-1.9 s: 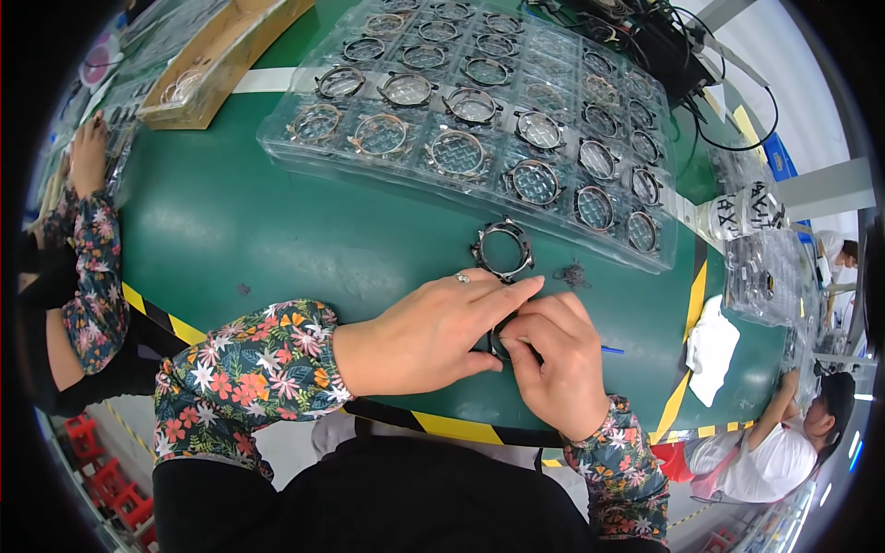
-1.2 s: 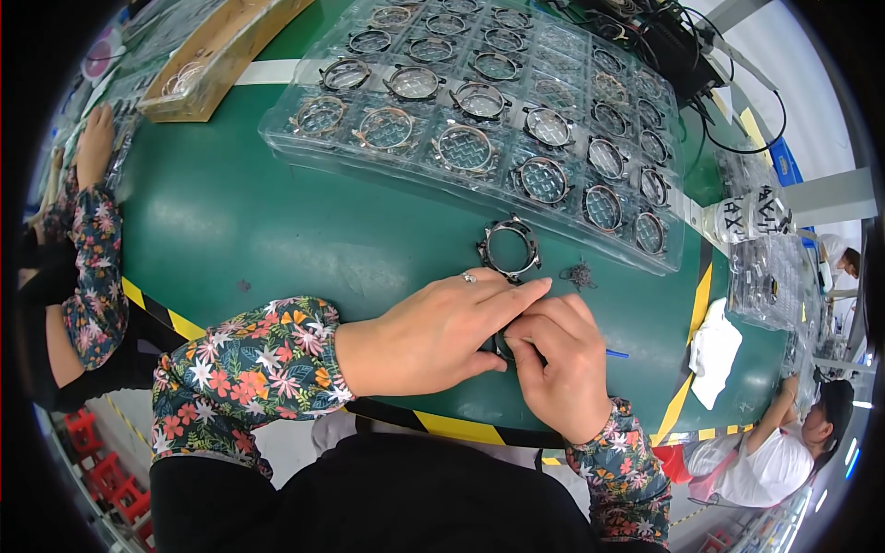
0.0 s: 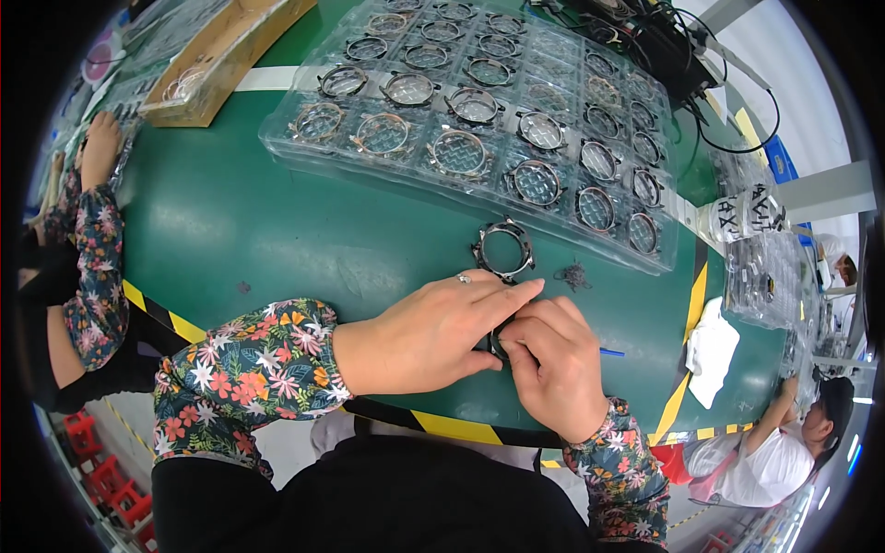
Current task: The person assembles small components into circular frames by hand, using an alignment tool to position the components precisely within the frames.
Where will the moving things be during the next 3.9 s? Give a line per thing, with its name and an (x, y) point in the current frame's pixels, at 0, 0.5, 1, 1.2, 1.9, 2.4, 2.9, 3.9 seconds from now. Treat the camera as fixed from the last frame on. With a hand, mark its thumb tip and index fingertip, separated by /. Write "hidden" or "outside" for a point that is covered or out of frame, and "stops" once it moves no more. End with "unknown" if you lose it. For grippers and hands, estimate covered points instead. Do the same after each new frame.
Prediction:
thin blue-handled alignment tool: (608, 353) (608, 357) (607, 353) (609, 350) (612, 354) (620, 352) (664, 348) (613, 351)
right hand: (518, 343)/(517, 337) (521, 336)/(520, 332) (519, 341)/(516, 336) (517, 344)/(515, 338) (520, 339)/(518, 332) (539, 330)/(538, 322) (598, 294)/(597, 279) (524, 340)/(524, 334)

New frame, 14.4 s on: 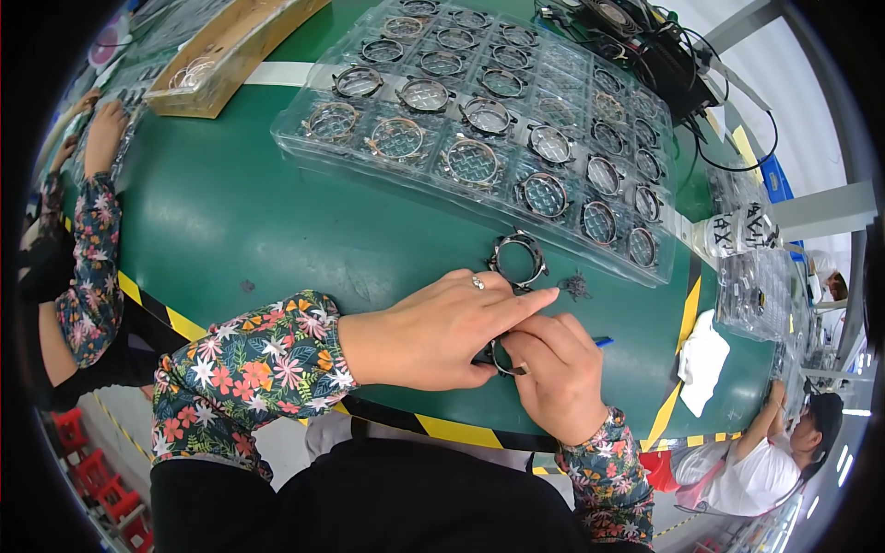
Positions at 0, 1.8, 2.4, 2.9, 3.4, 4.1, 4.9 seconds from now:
thin blue-handled alignment tool: (602, 341) (612, 367) (609, 370) (607, 364) (608, 361) (609, 358) (601, 339)
right hand: (524, 357)/(513, 339) (531, 345)/(533, 335) (525, 342)/(526, 334) (520, 343)/(522, 338) (518, 345)/(519, 340) (518, 350)/(518, 345) (514, 358)/(505, 340)

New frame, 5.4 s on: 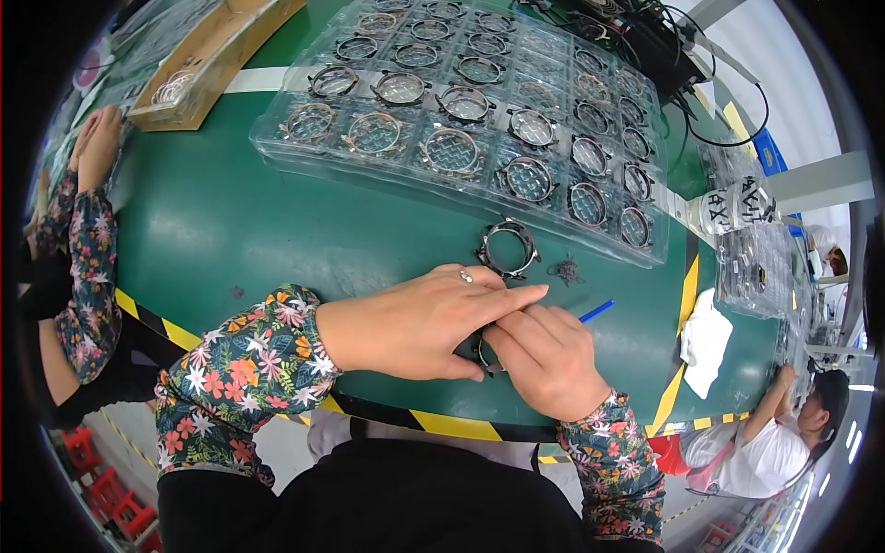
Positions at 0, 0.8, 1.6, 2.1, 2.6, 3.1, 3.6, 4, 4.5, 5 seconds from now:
black and silver circular watch case: (488, 354) (496, 350) (500, 348) (502, 340) stops
thin blue-handled alignment tool: (593, 314) (592, 325) (591, 332) (611, 320) (581, 309) (605, 315) (588, 283) (609, 295) (605, 348) (603, 351)
left hand: (480, 371)/(556, 291) (489, 369)/(560, 280) (489, 369)/(561, 281) (483, 376)/(554, 294) (479, 368)/(548, 292) (478, 368)/(545, 290) (476, 366)/(542, 294) (479, 366)/(542, 291) (484, 363)/(548, 272) (483, 367)/(554, 284)
right hand: (505, 356)/(499, 337) (520, 352)/(511, 343) (521, 364)/(511, 358) (587, 293)/(590, 290) (571, 284)/(572, 274) (585, 289)/(591, 283) (575, 278)/(582, 272) (588, 287)/(593, 272) (513, 342)/(515, 335) (507, 343)/(508, 335)

